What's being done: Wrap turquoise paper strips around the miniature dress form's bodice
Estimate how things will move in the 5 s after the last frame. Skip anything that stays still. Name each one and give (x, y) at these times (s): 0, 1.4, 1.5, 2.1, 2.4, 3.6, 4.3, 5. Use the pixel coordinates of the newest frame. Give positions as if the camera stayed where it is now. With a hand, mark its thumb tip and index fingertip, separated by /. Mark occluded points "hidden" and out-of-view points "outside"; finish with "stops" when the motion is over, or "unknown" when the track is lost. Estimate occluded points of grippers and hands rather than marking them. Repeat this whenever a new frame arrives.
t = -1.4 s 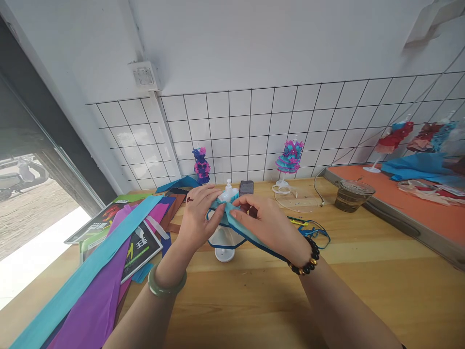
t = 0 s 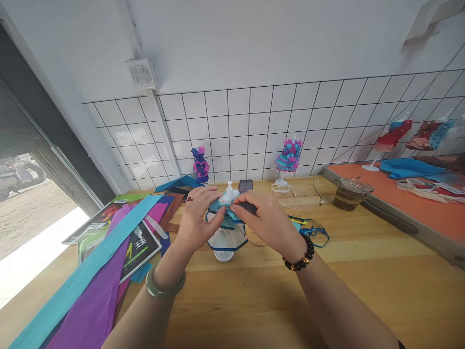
miniature dress form with paper skirt: (227, 227) (225, 228) (225, 228) (226, 228) (227, 227) (224, 229) (216, 238) (214, 242)
turquoise paper strip with dark blue edge: (227, 213) (228, 212) (228, 212) (228, 213) (229, 213) (227, 212) (218, 201) (217, 205)
left hand: (223, 208)/(225, 198) (222, 207)/(224, 197) (222, 207)/(224, 198) (225, 207)/(224, 196) (223, 207)/(226, 195) (223, 204)/(222, 198) (212, 197)/(210, 198) (211, 199)/(212, 203)
right hand: (234, 206)/(232, 208) (236, 209)/(234, 213) (236, 210)/(234, 214) (236, 211)/(237, 215) (235, 212)/(234, 219) (232, 207)/(233, 205) (226, 214)/(213, 215) (221, 219)/(215, 224)

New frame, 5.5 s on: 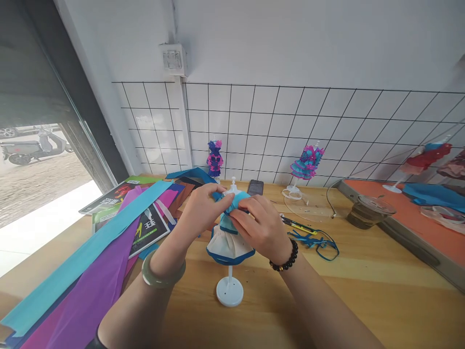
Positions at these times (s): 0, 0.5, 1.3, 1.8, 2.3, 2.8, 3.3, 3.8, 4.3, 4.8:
turquoise paper strip with dark blue edge: (237, 201) (244, 208) (248, 212) (243, 209) (243, 209) (244, 211) (243, 212) (242, 211) (240, 213) (234, 214)
left hand: (233, 195)/(231, 197) (240, 198)/(239, 201) (242, 202)/(243, 199) (245, 205)/(242, 200) (241, 204)/(241, 199) (242, 205)/(242, 199) (242, 205)/(242, 199) (242, 206)/(242, 200) (245, 204)/(238, 204) (236, 202)/(231, 199)
right hand: (236, 213)/(234, 219) (254, 197)/(250, 195) (247, 207)/(256, 218) (247, 206)/(255, 218) (250, 210)/(252, 220) (251, 209)/(247, 211) (250, 207)/(250, 209) (249, 205)/(250, 208) (246, 208)/(249, 210) (245, 211)/(242, 207)

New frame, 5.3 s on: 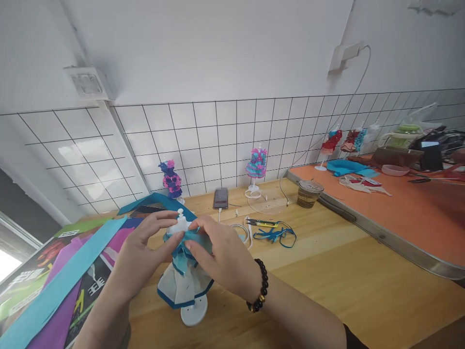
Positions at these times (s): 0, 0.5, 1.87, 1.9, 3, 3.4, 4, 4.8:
turquoise paper strip with dark blue edge: (187, 240) (184, 243) (183, 242) (183, 242) (191, 226) (188, 239) (191, 240) (192, 242)
left hand: (182, 232)/(180, 227) (179, 239)/(180, 229) (177, 231)/(187, 229) (178, 232)/(186, 229) (174, 228)/(174, 222) (177, 232)/(177, 223) (180, 232)/(187, 226) (186, 239)/(182, 209)
right hand: (189, 243)/(189, 231) (186, 247)/(183, 234) (192, 239)/(187, 215) (192, 239)/(187, 215) (185, 255)/(177, 263) (196, 235)/(190, 219) (194, 236)/(195, 226) (195, 235)/(194, 214)

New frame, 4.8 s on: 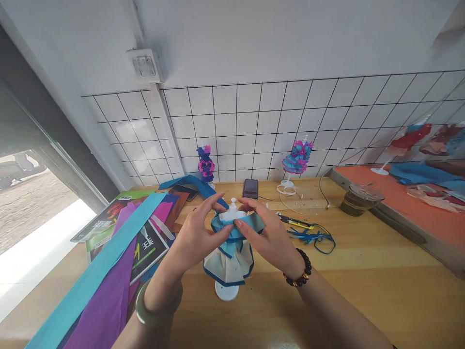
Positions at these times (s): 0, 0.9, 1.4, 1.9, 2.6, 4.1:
turquoise paper strip with dark blue edge: (235, 228) (230, 225) (225, 227) (226, 227) (220, 224) (231, 218)
left hand: (229, 224)/(226, 196) (227, 216)/(225, 212) (226, 215)/(220, 214) (224, 209)/(220, 215) (216, 203)/(210, 209) (225, 220)/(222, 196)
right hand: (239, 223)/(238, 202) (243, 218)/(238, 220) (234, 228)/(229, 221) (230, 238)/(230, 219) (235, 231)/(230, 238) (238, 231)/(236, 231)

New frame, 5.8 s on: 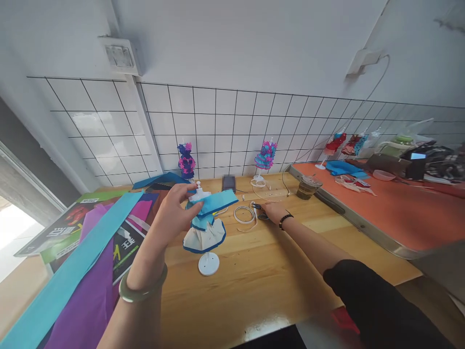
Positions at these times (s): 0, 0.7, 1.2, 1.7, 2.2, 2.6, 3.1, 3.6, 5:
miniature dress form with paper skirt: (204, 231) (204, 228) (205, 227) (208, 236) (209, 243) (208, 244) (208, 244) (208, 244) (220, 256)
turquoise paper strip with dark blue edge: (216, 202) (214, 198) (213, 199) (214, 210) (225, 218) (223, 218) (223, 218) (223, 218) (225, 213)
small black thread snips: (259, 207) (277, 204) (278, 220) (286, 236) (288, 236) (288, 235) (309, 248) (340, 266) (261, 251)
thin white tape strip: (254, 215) (264, 213) (261, 231) (263, 232) (264, 233) (277, 234) (271, 236) (278, 236) (297, 243)
left hand: (204, 201)/(201, 187) (200, 200)/(197, 184) (202, 201)/(193, 175) (209, 211)/(203, 180) (215, 226)/(200, 190) (275, 245)/(282, 238) (266, 234)/(262, 226) (274, 242)/(277, 228) (217, 212)/(209, 200)
right hand: (262, 214)/(261, 208) (290, 204)/(282, 205) (290, 222)/(287, 227) (293, 239)/(286, 234) (293, 239)/(286, 233) (292, 239)/(286, 234) (312, 250)/(301, 244) (343, 268)/(333, 264) (260, 240)/(244, 253)

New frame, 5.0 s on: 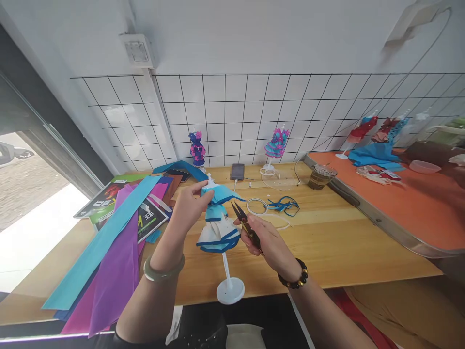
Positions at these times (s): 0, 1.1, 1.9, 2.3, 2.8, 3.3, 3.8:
miniature dress form with paper skirt: (219, 231) (228, 237) (233, 237) stops
turquoise paper strip with dark blue edge: (223, 194) (232, 202) (236, 204) stops
left hand: (214, 191)/(210, 181) (228, 196)/(224, 188) (231, 201)/(228, 189) (232, 200)/(228, 189) (232, 200)/(228, 188) (234, 200)/(230, 189) (236, 202)/(233, 190)
right hand: (247, 215)/(235, 226) (249, 215)/(240, 229) (246, 212)/(248, 230) (247, 211)/(248, 232) (248, 211)/(246, 230) (251, 210)/(245, 230) (251, 210)/(254, 232)

